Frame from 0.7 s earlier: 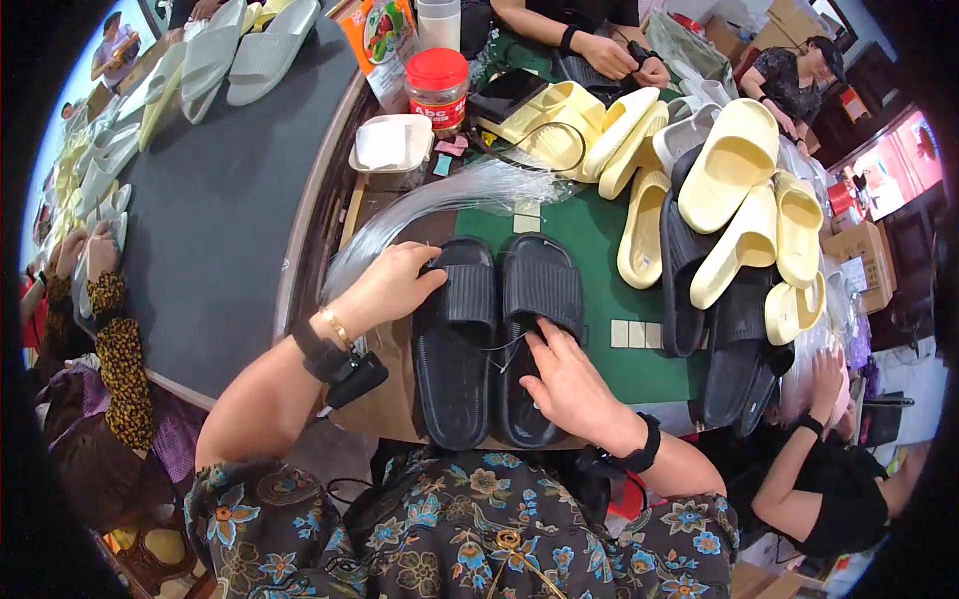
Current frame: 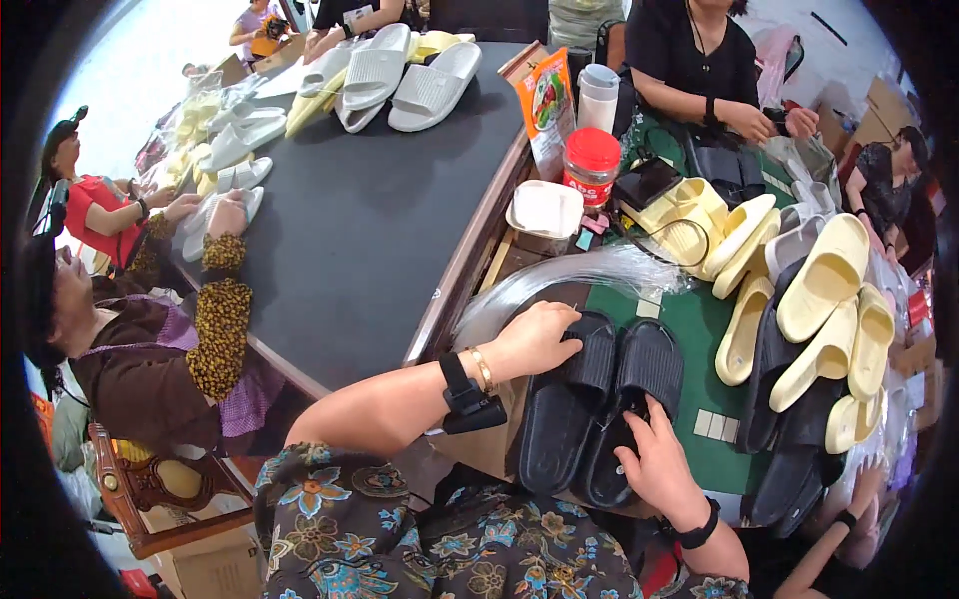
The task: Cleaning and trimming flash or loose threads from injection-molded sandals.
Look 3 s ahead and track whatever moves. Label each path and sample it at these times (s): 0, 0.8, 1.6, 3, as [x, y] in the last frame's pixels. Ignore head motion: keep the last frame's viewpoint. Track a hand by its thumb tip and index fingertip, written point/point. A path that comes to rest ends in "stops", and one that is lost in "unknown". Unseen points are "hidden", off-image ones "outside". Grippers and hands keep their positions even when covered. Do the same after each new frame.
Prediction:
left hand: [575, 345]/[575, 316] [567, 346]/[567, 317] [581, 358]/[593, 326] [534, 245]/[549, 253]
right hand: [621, 453]/[633, 414] [681, 363]/[683, 350] [623, 351]/[623, 321] [598, 429]/[602, 398]

